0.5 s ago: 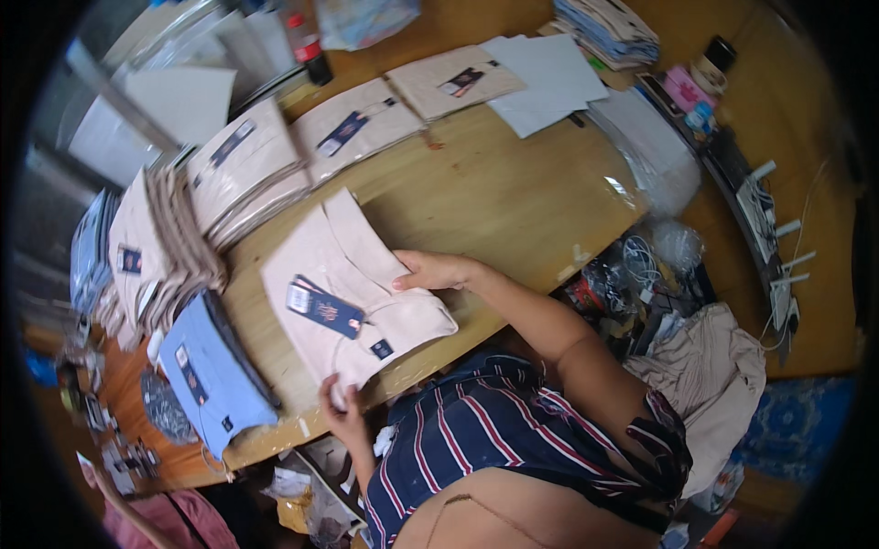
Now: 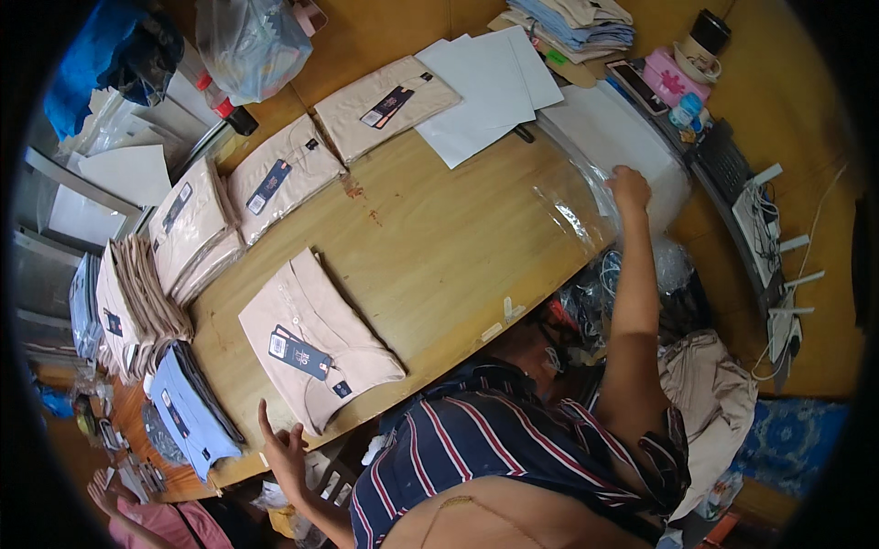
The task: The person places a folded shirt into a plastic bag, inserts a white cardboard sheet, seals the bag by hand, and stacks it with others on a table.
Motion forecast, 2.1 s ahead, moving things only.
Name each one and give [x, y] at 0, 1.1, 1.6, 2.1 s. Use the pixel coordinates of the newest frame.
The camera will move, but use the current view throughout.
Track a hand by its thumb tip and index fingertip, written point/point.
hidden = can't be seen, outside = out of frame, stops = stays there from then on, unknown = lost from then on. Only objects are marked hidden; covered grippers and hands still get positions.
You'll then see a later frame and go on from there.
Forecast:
clear plastic bag: [613, 162] [414, 264] [413, 252] [416, 256]
white cardboard sheet: [471, 100] [401, 212] stops
left hand: [298, 430]/[259, 402] [414, 238]/[415, 219] [485, 264]/[487, 234] [489, 262]/[491, 233]
right hand: [609, 179]/[618, 172] [513, 259]/[499, 235] [508, 248]/[504, 240] [526, 268]/[522, 263]

